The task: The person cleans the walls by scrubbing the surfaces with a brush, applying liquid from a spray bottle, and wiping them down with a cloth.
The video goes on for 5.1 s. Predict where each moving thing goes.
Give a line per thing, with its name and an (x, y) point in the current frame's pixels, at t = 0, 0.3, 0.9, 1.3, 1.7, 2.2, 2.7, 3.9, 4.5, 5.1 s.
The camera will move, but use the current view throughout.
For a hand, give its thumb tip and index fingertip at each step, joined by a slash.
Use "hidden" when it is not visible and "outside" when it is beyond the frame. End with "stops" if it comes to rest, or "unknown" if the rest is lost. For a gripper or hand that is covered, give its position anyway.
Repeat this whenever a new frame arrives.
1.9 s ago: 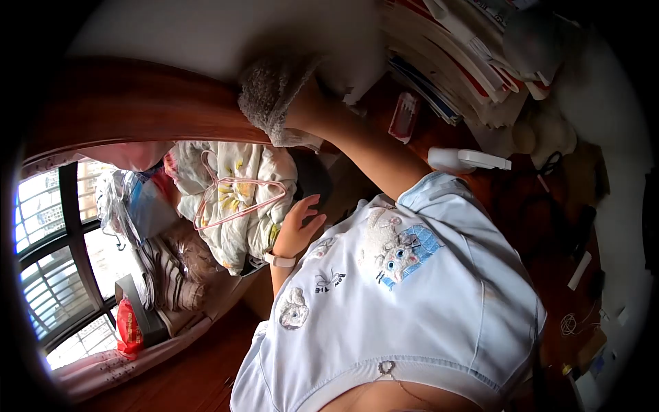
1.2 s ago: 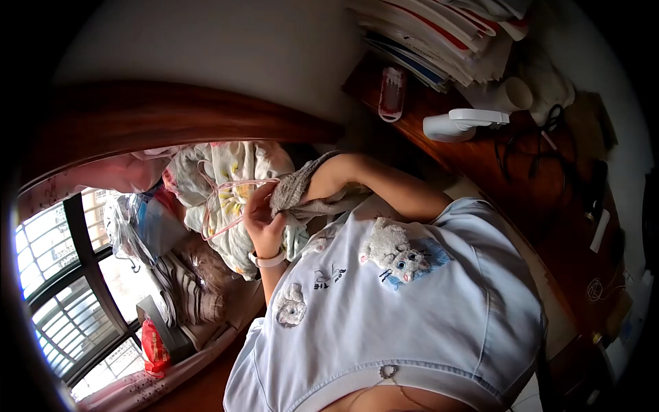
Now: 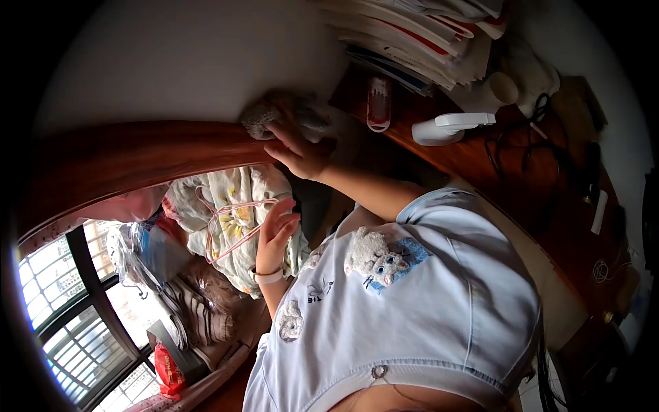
gray cleaning cloth: (270, 115) (302, 149) (451, 246) (560, 264) (561, 241) stops
red and white scrub brush: (379, 104) (379, 104) (379, 104) (379, 104) (379, 99) (384, 126) (341, 134) (296, 117) (286, 119) (288, 111)
left hand: (295, 224)/(289, 200) (307, 219)/(304, 197) (368, 184)/(371, 159) (399, 156)/(398, 145) (385, 122)/(355, 107) (391, 145)/(387, 146) (277, 170)/(232, 168) (220, 143)/(152, 177) stops
right hand: (266, 153)/(262, 125) (303, 153)/(298, 131) (481, 247)/(468, 245) (585, 243)/(583, 241) (519, 193)/(534, 185) (413, 152)/(400, 144) (348, 113)/(335, 114) (299, 111)/(323, 90) (292, 111)/(314, 90) (294, 103)/(317, 76)

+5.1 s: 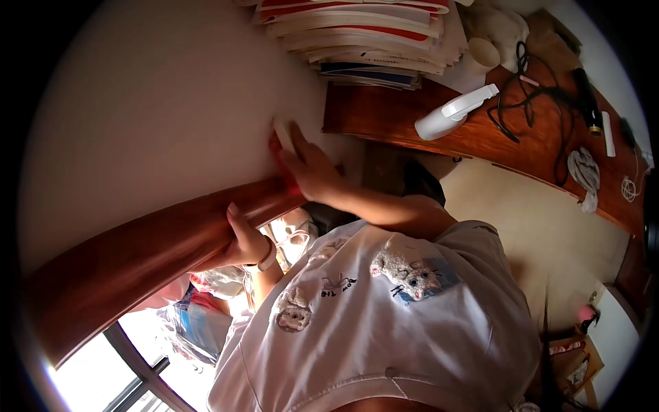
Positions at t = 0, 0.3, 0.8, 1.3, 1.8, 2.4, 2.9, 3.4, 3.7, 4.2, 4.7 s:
gray cleaning cloth: (584, 175) (584, 175) (584, 175) (584, 175) (584, 175) (584, 175) (585, 171) (551, 197) (335, 175) (290, 132) (303, 157)
red and white scrub brush: (284, 152) (287, 143) (284, 149) (292, 131) (296, 122) (372, 100) stops
right hand: (287, 142)/(299, 108) (288, 129)/(306, 101) (282, 150)/(299, 115) (287, 132)/(304, 108) (291, 121)/(310, 101) (386, 133)/(377, 137) (572, 166)/(584, 156) (572, 221)/(575, 202) (363, 127)/(353, 115) (289, 130)/(278, 114) (292, 144)/(287, 130)

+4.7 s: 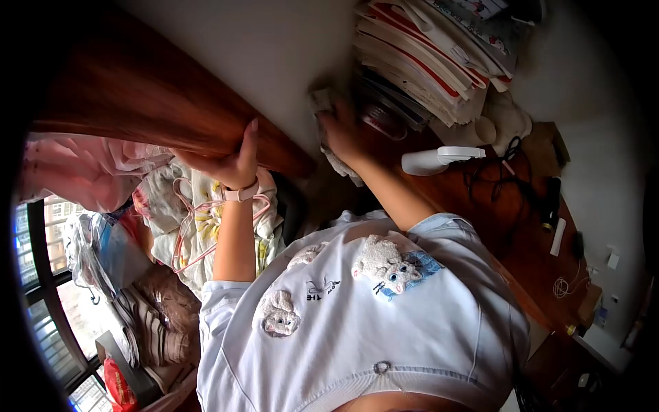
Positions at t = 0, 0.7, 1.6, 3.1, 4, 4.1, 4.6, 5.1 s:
gray cleaning cloth: (329, 129) (334, 99) (376, 164) (324, 90) (288, 143) (314, 174) (324, 175) (323, 267)
left hand: (255, 123)/(167, 139) (248, 124)/(168, 145) (347, 203)/(330, 162) (329, 211)/(324, 179) (274, 227)/(277, 212) (271, 233)/(273, 218) (335, 202)/(316, 187) (336, 261)/(321, 261)
right hand: (319, 115)/(320, 102) (328, 88)/(327, 79) (362, 131)/(330, 135) (324, 60)/(322, 53) (285, 160)/(286, 142) (310, 181)/(314, 171) (344, 154)/(340, 128) (375, 142)/(391, 113)

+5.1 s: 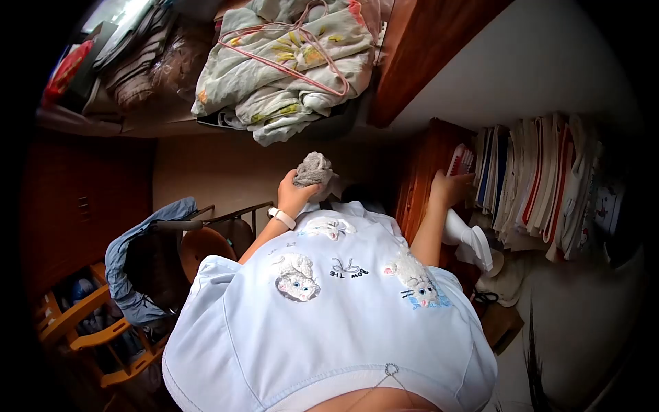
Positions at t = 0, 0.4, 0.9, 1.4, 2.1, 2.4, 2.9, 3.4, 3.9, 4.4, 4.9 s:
gray cleaning cloth: (315, 174) (246, 223) (214, 253) (210, 204) (231, 261) (245, 299) (232, 280) (197, 272) (155, 206) (114, 176) (116, 143)
red and white scrub brush: (460, 162) (445, 160) (354, 257) (420, 273) (454, 210) (454, 210) (337, 199) (201, 203) (141, 171) (120, 137) (127, 140)
white spray bottle: (465, 237) (465, 237) (465, 237) (465, 237) (448, 229) (448, 232) (346, 218) (222, 208) (156, 154) (134, 126) (137, 145)
chair draped with blue clothing: (165, 263) (165, 263) (165, 263) (160, 258) (162, 273) (170, 277) (171, 280) (166, 283) (174, 226) stops
left hand: (317, 186)/(307, 173) (241, 230)/(238, 224) (208, 252)/(202, 247) (204, 217)/(200, 209) (227, 273)/(225, 268) (243, 309)/(242, 305) (235, 288)/(232, 285) (201, 277)/(197, 274) (154, 215)/(151, 216) (110, 178)/(110, 182) (113, 153)/(115, 150)
right hand: (444, 171)/(475, 175) (432, 175)/(462, 172) (360, 278)/(361, 261) (429, 289)/(433, 281) (453, 217)/(465, 217) (452, 218)/(469, 216) (334, 208)/(350, 201) (201, 215)/(212, 200) (143, 177)/(146, 164) (121, 143)/(125, 132) (124, 146)/(130, 140)

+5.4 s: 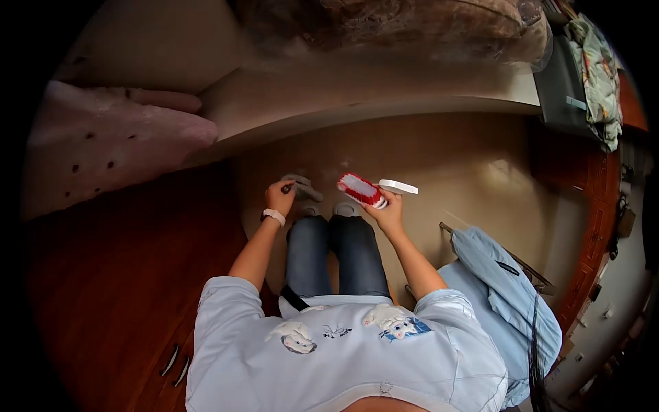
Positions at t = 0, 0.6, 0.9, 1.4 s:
gray cleaning cloth: (302, 186) (330, 169) hidden hidden
red and white scrub brush: (361, 191) (360, 170) (338, 183) (374, 166)
white spray bottle: (391, 190) (376, 154) (350, 159) (341, 179)
left hand: (292, 188)/(292, 181) (342, 157)/(340, 140) (355, 169)/(359, 162) (346, 184)/(348, 162)
right hand: (363, 204)/(374, 188) (370, 173)/(371, 160) (352, 188)/(344, 172) (376, 181)/(386, 169)

